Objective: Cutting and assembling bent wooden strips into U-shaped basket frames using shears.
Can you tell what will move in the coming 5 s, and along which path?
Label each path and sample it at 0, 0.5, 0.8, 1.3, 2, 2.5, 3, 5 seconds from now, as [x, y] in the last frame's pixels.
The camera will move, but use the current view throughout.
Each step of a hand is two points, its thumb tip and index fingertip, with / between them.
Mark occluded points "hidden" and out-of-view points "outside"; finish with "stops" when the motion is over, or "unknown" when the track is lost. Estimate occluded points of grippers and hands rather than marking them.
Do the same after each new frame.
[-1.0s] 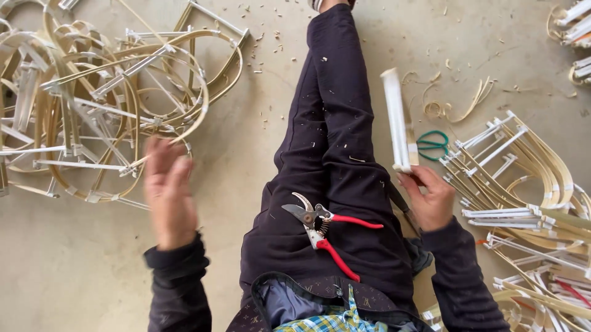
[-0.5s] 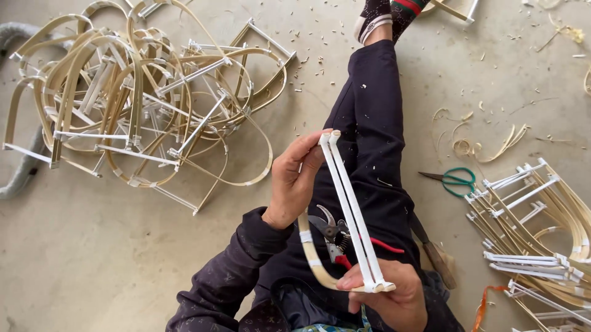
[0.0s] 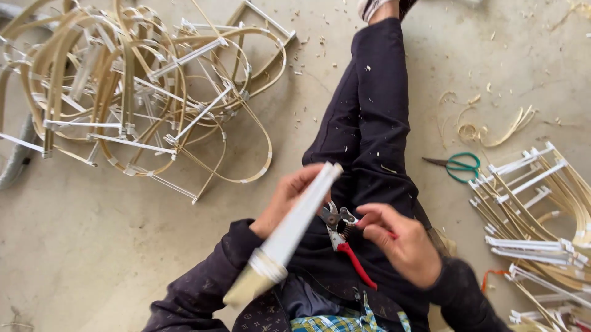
red-handled pruning shears: [342, 232] [342, 232] [342, 232] [344, 224] [376, 233] [367, 241] [399, 204] [343, 224]
U-shaped wooden frame with white crossbars: [284, 235] [345, 297] [344, 301] [322, 274] [308, 272] [326, 277] [314, 193] [160, 129]
left hand: [322, 184]/[334, 174] [348, 261]/[357, 260] [349, 269]/[357, 269] [336, 232]/[348, 225] [320, 216]/[331, 204] [336, 227]/[351, 219] [274, 153]/[277, 127] [144, 129]/[141, 118]
right hand: [364, 235]/[359, 212] [362, 266]/[372, 272] [363, 275]/[367, 281] [360, 241]/[356, 244] [371, 240]/[368, 201] [366, 245]/[366, 204] [383, 207]/[381, 195] [539, 194]/[544, 191]

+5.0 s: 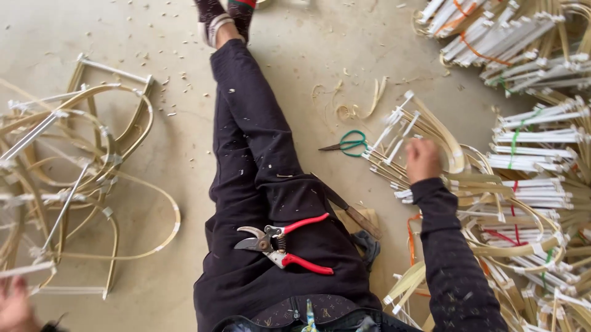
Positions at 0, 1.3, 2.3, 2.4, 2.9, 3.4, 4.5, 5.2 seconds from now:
red-handled pruning shears: [279, 247] [288, 220] [299, 258] [299, 255] [306, 207] [287, 221] [301, 237] [267, 249]
U-shaped wooden frame with white crossbars: [20, 258] outside outside outside outside outside outside hidden
U-shaped wooden frame with white crossbars: [423, 134] outside outside outside [201, 242] [243, 311] [262, 312] [128, 283]
left hand: outside [218, 255]/[226, 231] [253, 278]/[265, 254] [256, 276]/[266, 253] [131, 246]/[112, 211] [241, 253]/[237, 223] [243, 263]/[249, 244] [55, 255]/[56, 244]
right hand: [408, 146]/[410, 142] [288, 246]/[264, 208] [294, 273]/[264, 239] [285, 269]/[267, 233] [285, 242]/[267, 212] [255, 253]/[250, 235] [295, 241]/[279, 216] [266, 282]/[247, 228]

